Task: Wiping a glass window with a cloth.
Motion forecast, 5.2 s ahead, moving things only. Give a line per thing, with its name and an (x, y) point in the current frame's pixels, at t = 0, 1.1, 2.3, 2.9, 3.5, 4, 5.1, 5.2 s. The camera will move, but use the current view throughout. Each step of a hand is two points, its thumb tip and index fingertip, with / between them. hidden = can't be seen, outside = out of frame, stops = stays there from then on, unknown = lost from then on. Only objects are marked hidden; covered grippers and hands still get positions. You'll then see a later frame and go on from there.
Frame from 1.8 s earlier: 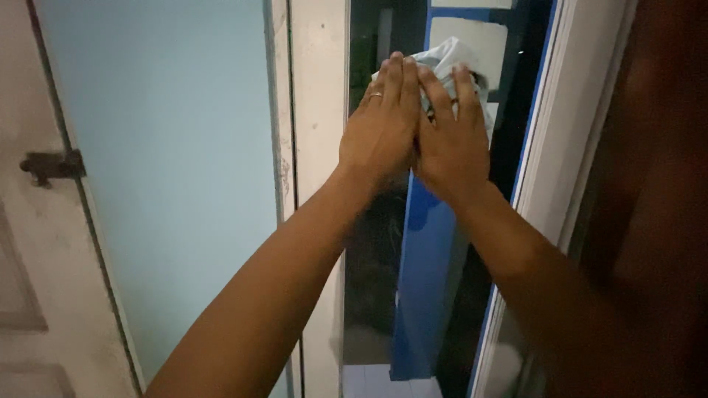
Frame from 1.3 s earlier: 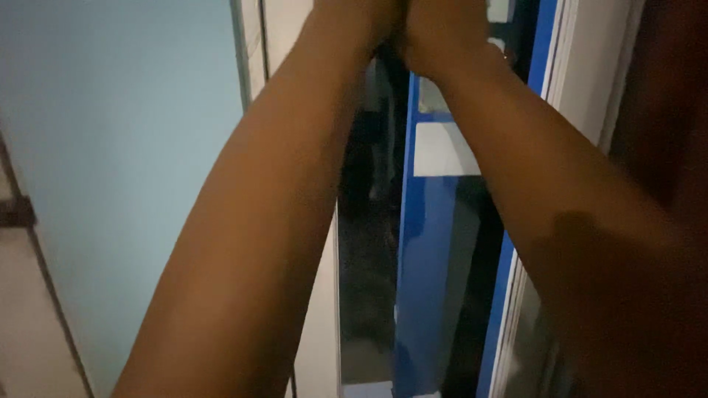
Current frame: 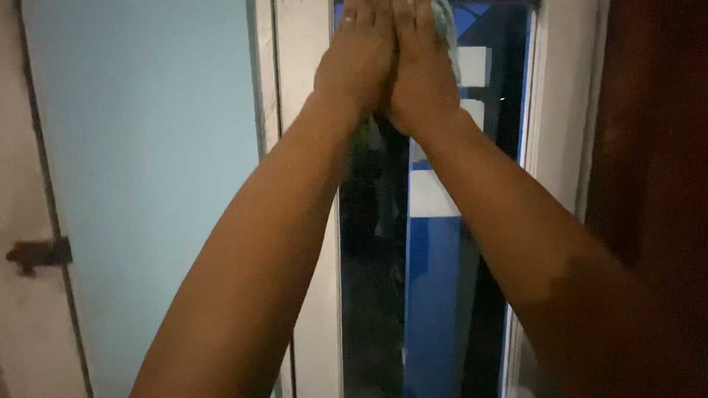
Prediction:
white patterned cloth: (426, 22) (474, 37) (495, 40) (500, 192) (503, 115) (494, 241) (462, 237) (455, 196)
left hand: (381, 43)/outside (444, 77)/(452, 24) (470, 89)/(472, 28) (477, 236)/(483, 183) (470, 159)/(485, 98) (480, 281)/(484, 235) (439, 267)/(445, 233) (431, 231)/(438, 192)
right hand: (368, 74)/outside (462, 83)/(451, 30) (472, 113)/(467, 43) (465, 250)/(472, 199) (464, 184)/(476, 116) (472, 289)/(470, 243) (439, 286)/(435, 240) (432, 246)/(425, 203)

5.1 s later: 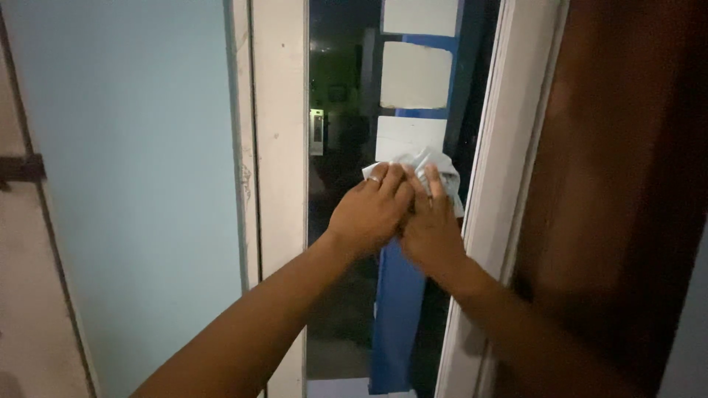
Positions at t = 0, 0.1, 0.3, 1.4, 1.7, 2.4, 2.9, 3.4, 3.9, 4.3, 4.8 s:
white patterned cloth: (420, 180) (417, 140) (404, 70) (361, 177) (361, 244) (359, 178) (376, 210) (390, 194) (407, 207) (425, 142) (419, 218)
left hand: (397, 206)/(404, 174) (393, 173)/(402, 136) (378, 104)/(382, 48) (332, 211)/(339, 170) (324, 280)/(333, 256) (331, 222)/(340, 174) (347, 247)/(357, 204) (364, 232)/(373, 188) (387, 228)/(394, 198) (401, 170)/(403, 131) (399, 244)/(402, 210)
right hand: (397, 227)/(397, 182) (393, 188)/(389, 146) (372, 117)/(380, 56) (346, 223)/(335, 183) (349, 288)/(335, 262) (335, 226)/(347, 171) (375, 240)/(370, 206) (373, 238)/(371, 190) (394, 240)/(392, 202) (399, 187)/(408, 137) (395, 266)/(406, 217)

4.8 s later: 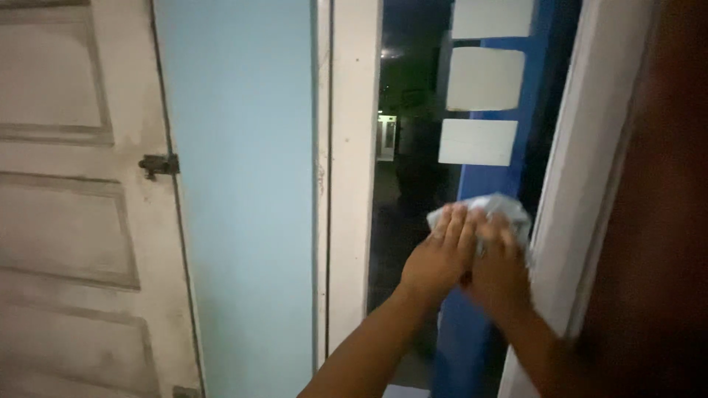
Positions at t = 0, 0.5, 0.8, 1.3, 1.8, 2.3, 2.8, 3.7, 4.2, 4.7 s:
white patterned cloth: (485, 221) (518, 139) (510, 193) (489, 269) (490, 189) (483, 299) (474, 176) (472, 239) (481, 258) (492, 200)
left hand: (462, 245)/(466, 212) (496, 177)/(500, 128) (482, 221)/(491, 181) (466, 300)/(478, 262) (459, 215)/(474, 176) (459, 325)/(470, 293) (455, 210)/(455, 159) (435, 269)/(447, 232) (451, 294)/(470, 247) (467, 233)/(482, 191)
right hand: (458, 267)/(471, 220) (495, 181)/(495, 138) (477, 234)/(489, 194) (474, 308)/(469, 277) (475, 230)/(466, 192) (470, 328)/(462, 304) (459, 212)/(450, 170) (468, 270)/(448, 247) (469, 299)/(467, 260) (475, 239)/(480, 190)

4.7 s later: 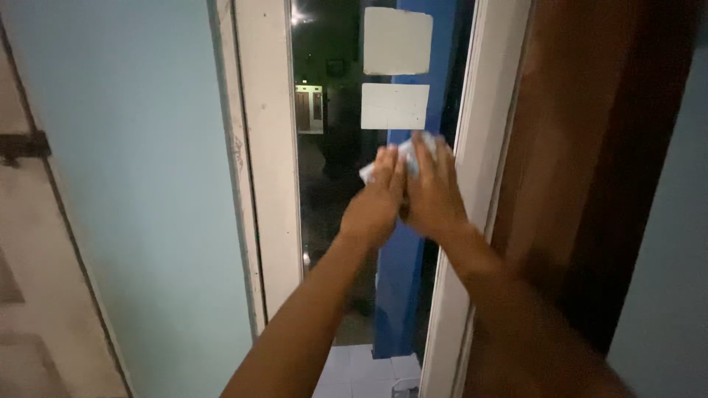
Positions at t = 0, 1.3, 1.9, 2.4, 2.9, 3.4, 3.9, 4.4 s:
white patterned cloth: (409, 164) (365, 177) (347, 141) (349, 198) (350, 230) (349, 295) (357, 241) (354, 352)
left hand: (390, 196)/(401, 156) (350, 204)/(358, 178) (326, 171)/(329, 137) (326, 226)/(332, 193) (332, 264)/(332, 228) (333, 321)/(332, 295) (342, 256)/(345, 231) (343, 363)/(341, 343)
right hand: (398, 201)/(398, 154) (350, 214)/(352, 169) (327, 172)/(334, 126) (331, 240)/(330, 193) (332, 263)/(328, 231) (333, 322)/(329, 298) (340, 270)/(346, 230) (328, 376)/(339, 346)

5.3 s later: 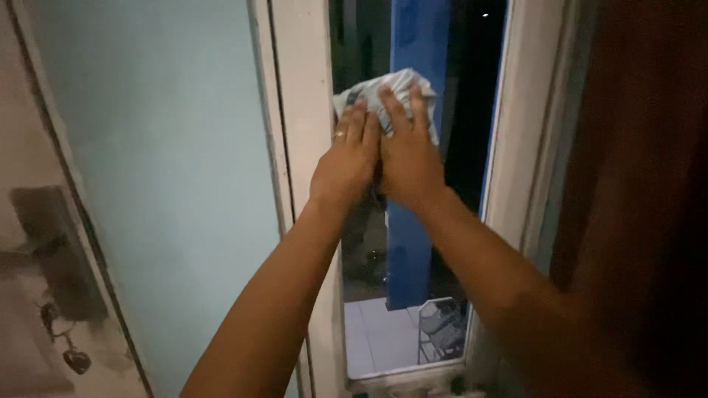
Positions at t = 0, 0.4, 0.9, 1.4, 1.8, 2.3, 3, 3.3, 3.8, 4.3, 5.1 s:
white patterned cloth: (388, 105) (390, 226) (393, 143) (388, 278) (389, 193) (393, 236) (391, 298) (412, 186) (425, 262) (439, 322) (450, 197)
left hand: (368, 146)/(370, 112) (372, 259)/(372, 232) (379, 167)/(379, 136) (370, 312)/(372, 283) (373, 223)/(375, 195) (371, 266)/(380, 227) (374, 334)/(387, 302) (396, 212)/(407, 173) (411, 292)/(419, 257) (431, 354)/(434, 316) (427, 218)/(433, 182)
right hand: (374, 150)/(368, 112) (384, 266)/(376, 239) (381, 180)/(380, 139) (380, 315)/(386, 274) (396, 228)/(385, 191) (381, 270)/(380, 239) (393, 333)/(384, 307) (397, 221)/(397, 183) (412, 296)/(413, 268) (435, 353)/(433, 326) (431, 234)/(438, 191)

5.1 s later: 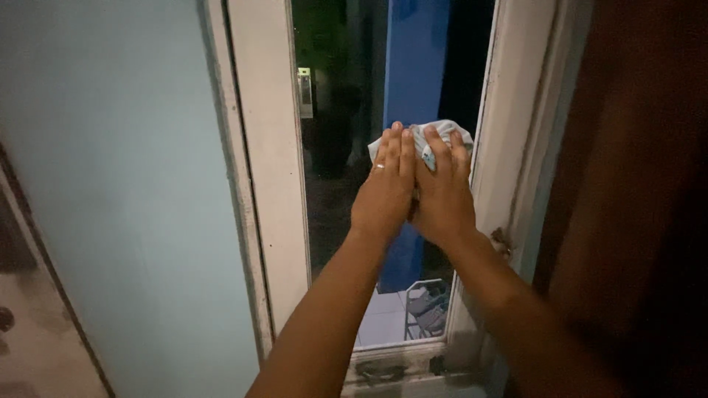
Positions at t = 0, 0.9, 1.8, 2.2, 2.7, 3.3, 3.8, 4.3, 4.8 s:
white patterned cloth: (424, 148) (429, 267) (446, 105) (424, 224) (429, 123) (382, 119) (379, 185) (362, 192) (364, 95)
left hand: (398, 175)/(404, 130) (411, 291)/(417, 257) (427, 142)/(429, 94) (388, 265)/(400, 224) (403, 174)/(413, 127) (373, 157)/(374, 115) (365, 219)/(364, 182) (345, 227)/(350, 190) (350, 124)/(347, 82)
right hand: (402, 192)/(408, 138) (410, 301)/(421, 261) (437, 157)/(429, 97) (415, 266)/(412, 222) (411, 166)/(408, 112) (376, 160)/(383, 106) (364, 230)/(370, 179) (354, 224)/(358, 183) (353, 129)/(355, 76)

